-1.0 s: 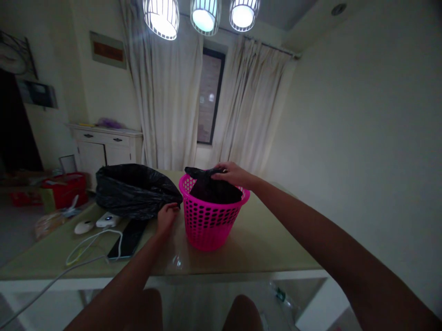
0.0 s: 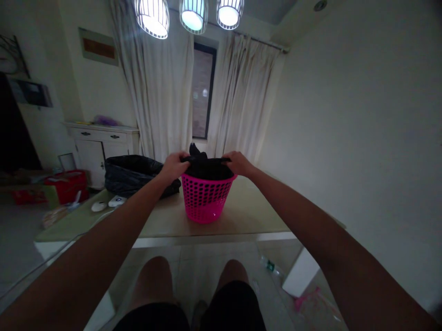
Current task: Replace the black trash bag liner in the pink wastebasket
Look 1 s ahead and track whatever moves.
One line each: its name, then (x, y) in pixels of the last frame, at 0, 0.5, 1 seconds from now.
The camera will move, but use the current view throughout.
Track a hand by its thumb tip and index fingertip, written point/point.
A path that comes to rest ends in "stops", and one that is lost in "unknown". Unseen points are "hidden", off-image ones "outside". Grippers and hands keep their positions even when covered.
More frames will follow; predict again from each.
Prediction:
left hand: (194, 166)/(194, 164) (192, 162)/(192, 159) (191, 153)/(186, 159)
right hand: (222, 164)/(218, 166) (232, 165)/(226, 161) (233, 164)/(232, 162)

